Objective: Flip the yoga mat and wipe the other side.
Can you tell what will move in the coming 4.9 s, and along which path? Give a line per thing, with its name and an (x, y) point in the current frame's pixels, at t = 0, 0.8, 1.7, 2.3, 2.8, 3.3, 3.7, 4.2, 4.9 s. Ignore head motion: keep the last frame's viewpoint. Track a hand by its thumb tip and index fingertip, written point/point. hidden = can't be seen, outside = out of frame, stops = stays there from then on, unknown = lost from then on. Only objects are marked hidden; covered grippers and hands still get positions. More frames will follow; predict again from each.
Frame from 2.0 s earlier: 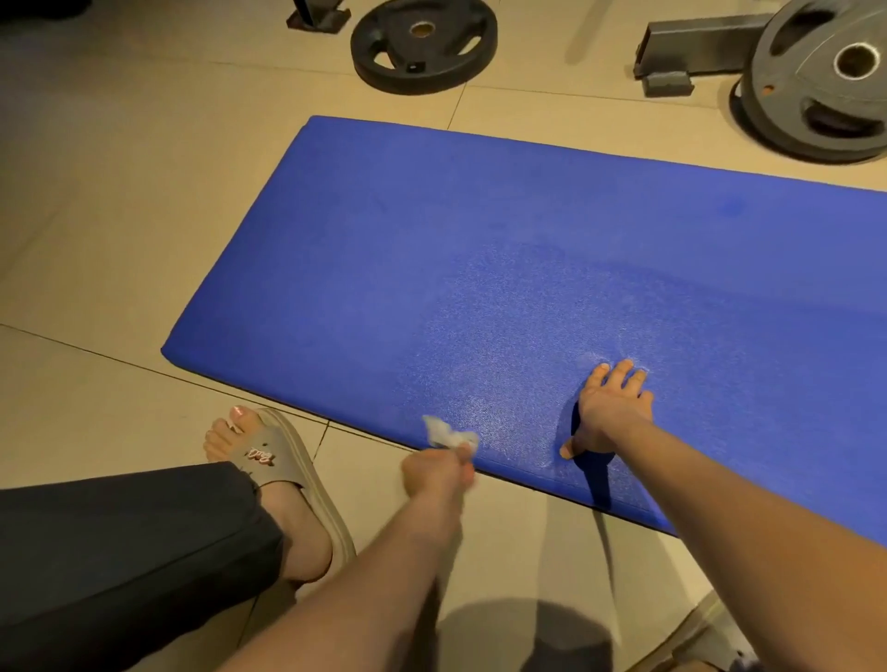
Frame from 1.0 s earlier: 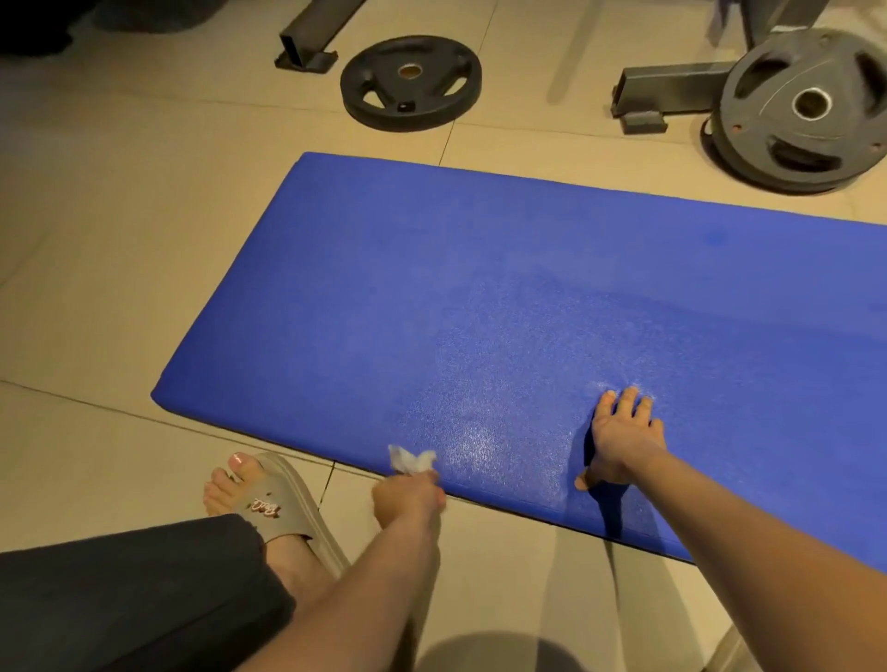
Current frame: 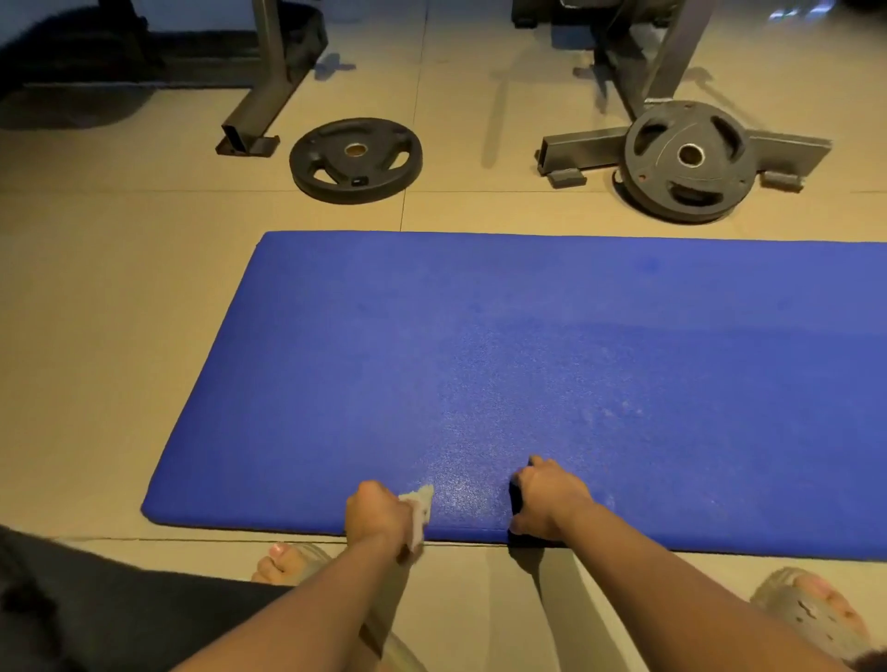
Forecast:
crumpled white wipe: (419, 513) (423, 511) (343, 517) (329, 509) (379, 488) (435, 474) (337, 474) (351, 453) (416, 429)
left hand: (400, 503)/(397, 514) (390, 495)/(402, 497) (289, 509)/(319, 410) stops
right hand: (511, 523)/(519, 489) (421, 516)/(428, 503) (355, 517)/(351, 514) (340, 512)/(333, 511) (388, 490)/(384, 500) (436, 485)/(435, 481) (344, 491)/(340, 482) (342, 471)/(350, 461) (358, 454)/(413, 436)

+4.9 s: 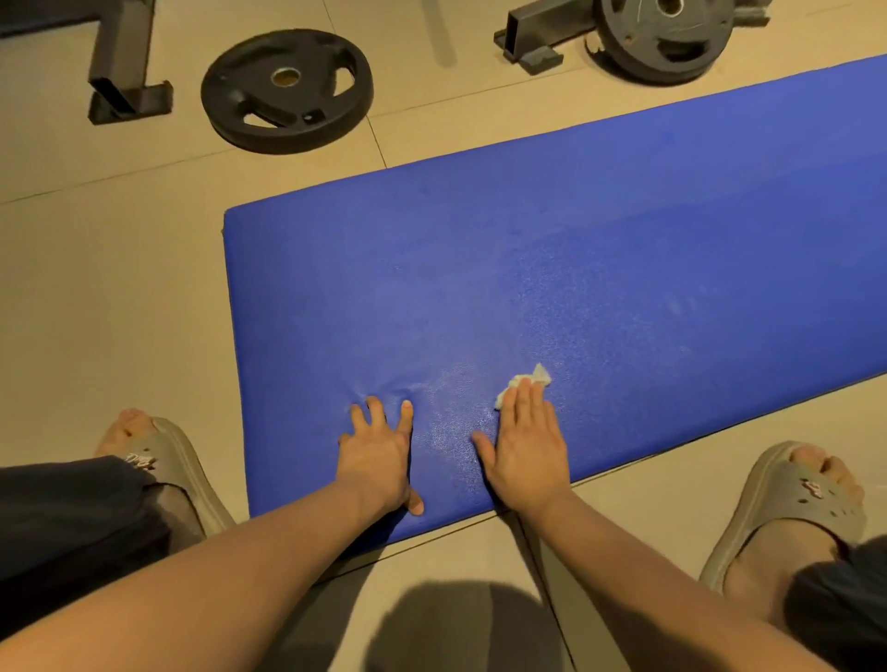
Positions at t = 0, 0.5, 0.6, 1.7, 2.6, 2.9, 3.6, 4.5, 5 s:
crumpled white wipe: (523, 382) (530, 383) (517, 386) (443, 390) (501, 332) (476, 335) (429, 343) (535, 281) (536, 273)
left hand: (427, 509)/(404, 397) (395, 463)/(372, 352) (394, 463)/(371, 352) (395, 463)/(370, 349) (394, 462)/(370, 348) (395, 464)/(370, 348) (385, 422)/(359, 313) stops
right hand: (475, 429)/(516, 390) (502, 410)/(543, 377) (483, 419)/(527, 380) (422, 446)/(451, 391) (461, 379)/(495, 338) (422, 384)/(466, 342) (391, 399)/(422, 350) (481, 311)/(529, 294) (482, 305)/(527, 280)

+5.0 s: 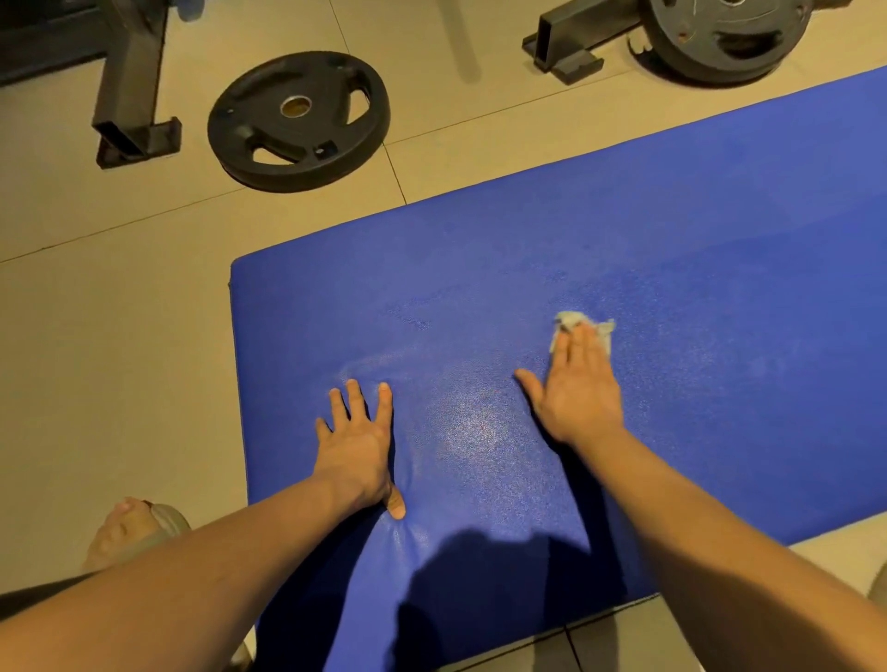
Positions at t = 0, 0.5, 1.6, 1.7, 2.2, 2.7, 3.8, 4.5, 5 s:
crumpled white wipe: (582, 328) (518, 336) (494, 380) (507, 376) (460, 351) (492, 360) (468, 368) (398, 422) (440, 415)
left hand: (406, 515)/(379, 380) (408, 515)/(378, 380) (406, 516)/(377, 381) (407, 517)/(376, 380) (408, 516)/(378, 379) (407, 515)/(378, 380) (345, 531)/(297, 402) stops
right hand: (518, 368)/(571, 333) (470, 386)/(507, 339) (493, 376)/(495, 357) (517, 367)/(514, 363) (438, 398)/(449, 374) (450, 400)/(470, 357) (414, 402)/(455, 367) (343, 471)/(384, 416) (394, 462)/(429, 417)

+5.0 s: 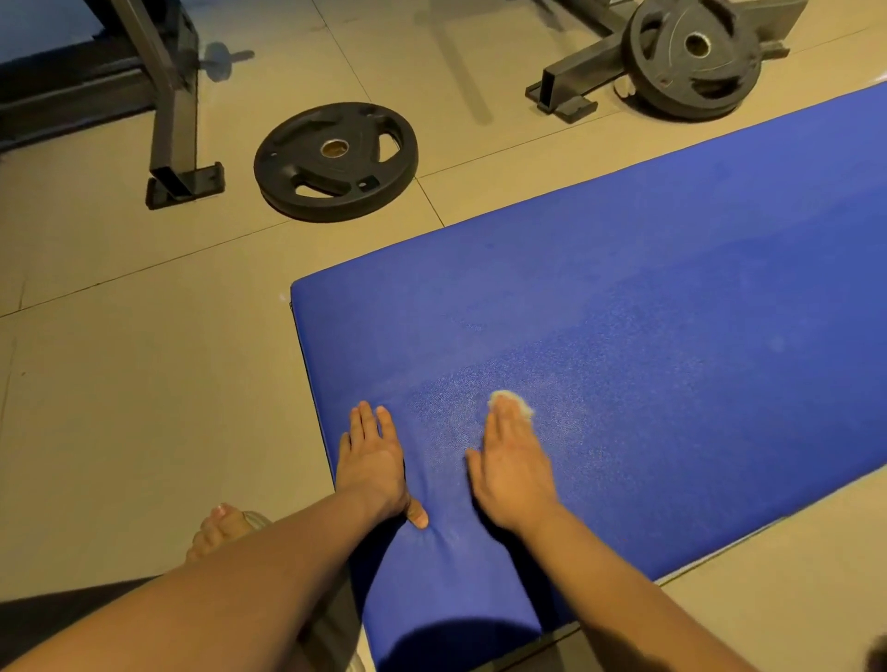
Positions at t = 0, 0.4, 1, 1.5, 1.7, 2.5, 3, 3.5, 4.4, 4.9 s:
crumpled white wipe: (510, 403) (557, 395) (571, 406) (511, 453) (611, 431) (552, 445) (621, 443) (505, 499) (555, 520) (578, 492)
left hand: (434, 520)/(376, 402) (434, 519)/(377, 402) (434, 519)/(377, 402) (434, 520)/(376, 401) (435, 519)/(376, 400) (435, 519)/(378, 401) (436, 518)/(378, 400) (435, 519)/(378, 406) (437, 644)/(412, 504) (442, 647)/(415, 508)
right hand: (474, 449)/(497, 408) (532, 446)/(546, 399) (548, 457)/(562, 410) (503, 515)/(499, 465) (579, 476)/(600, 435) (506, 487)/(534, 449) (594, 488)/(610, 445) (508, 566)/(499, 505) (516, 565)/(535, 510) (544, 547)/(557, 495)

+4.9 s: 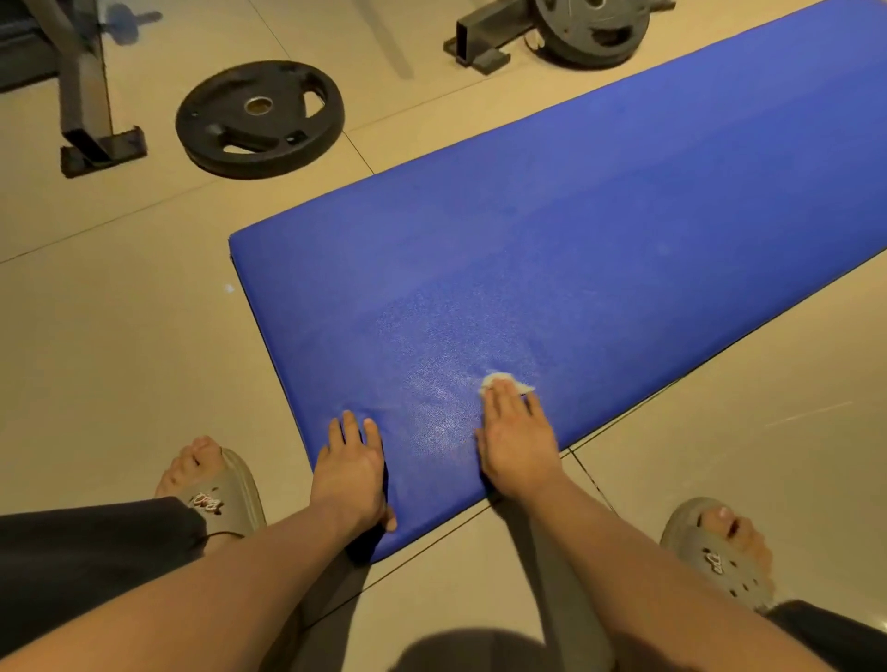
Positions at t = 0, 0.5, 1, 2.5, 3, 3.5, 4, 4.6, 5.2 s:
crumpled white wipe: (506, 384) (468, 420) (520, 425) (494, 466) (471, 481) (469, 439) (395, 471) (397, 533) (377, 537)
left hand: (400, 521)/(366, 415) (403, 516)/(367, 412) (406, 518)/(368, 411) (408, 521)/(369, 415) (407, 522)/(368, 413) (406, 520)/(368, 413) (404, 519)/(367, 411) (398, 505)/(365, 415) (352, 447)/(335, 462)
right hand: (481, 431)/(490, 390) (440, 492)/(450, 443) (483, 475)/(496, 441) (495, 473)/(494, 468) (469, 486)/(470, 485) (471, 446)/(474, 449) (404, 472)/(405, 473) (405, 539)/(401, 534) (376, 540)/(381, 542)

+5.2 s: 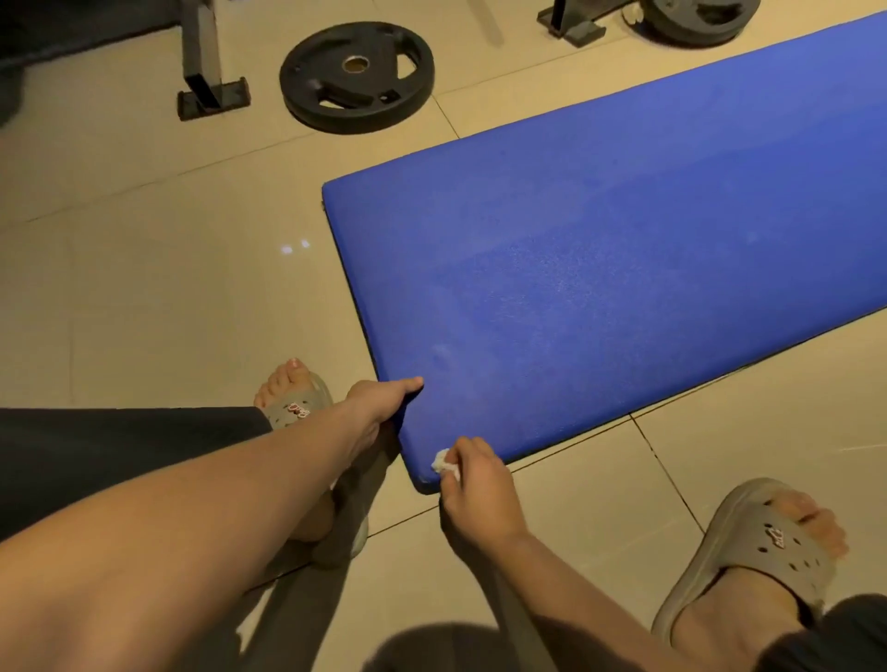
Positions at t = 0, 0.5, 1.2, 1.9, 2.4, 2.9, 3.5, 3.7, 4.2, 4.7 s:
blue yoga mat: (665, 219) (735, 182) (818, 92) (800, 128) (789, 152) (769, 155) (762, 153) (758, 156) (740, 171) (741, 174)
crumpled white wipe: (445, 463) (608, 340) (735, 172) (602, 77) (590, 130) (608, 203) (588, 101) (577, 148) (529, 262) (487, 281)
left hand: (427, 383)/(407, 396) (439, 268)/(405, 289) outside/(416, 37) outside/(483, 1) outside/(510, 85) (524, 82)/(517, 91) (525, 67)/(521, 94) (516, 73)/(500, 101) (484, 74)/(475, 94) (479, 103)/(468, 121)
right hand: (444, 466)/(449, 467) (611, 335)/(629, 356) (711, 173)/(793, 192) (586, 101)/(632, 99) (581, 165)/(573, 135) (580, 204)/(590, 200) (600, 99)/(566, 57) (580, 141)/(542, 146) (530, 252)/(499, 268) (496, 252)/(465, 268)

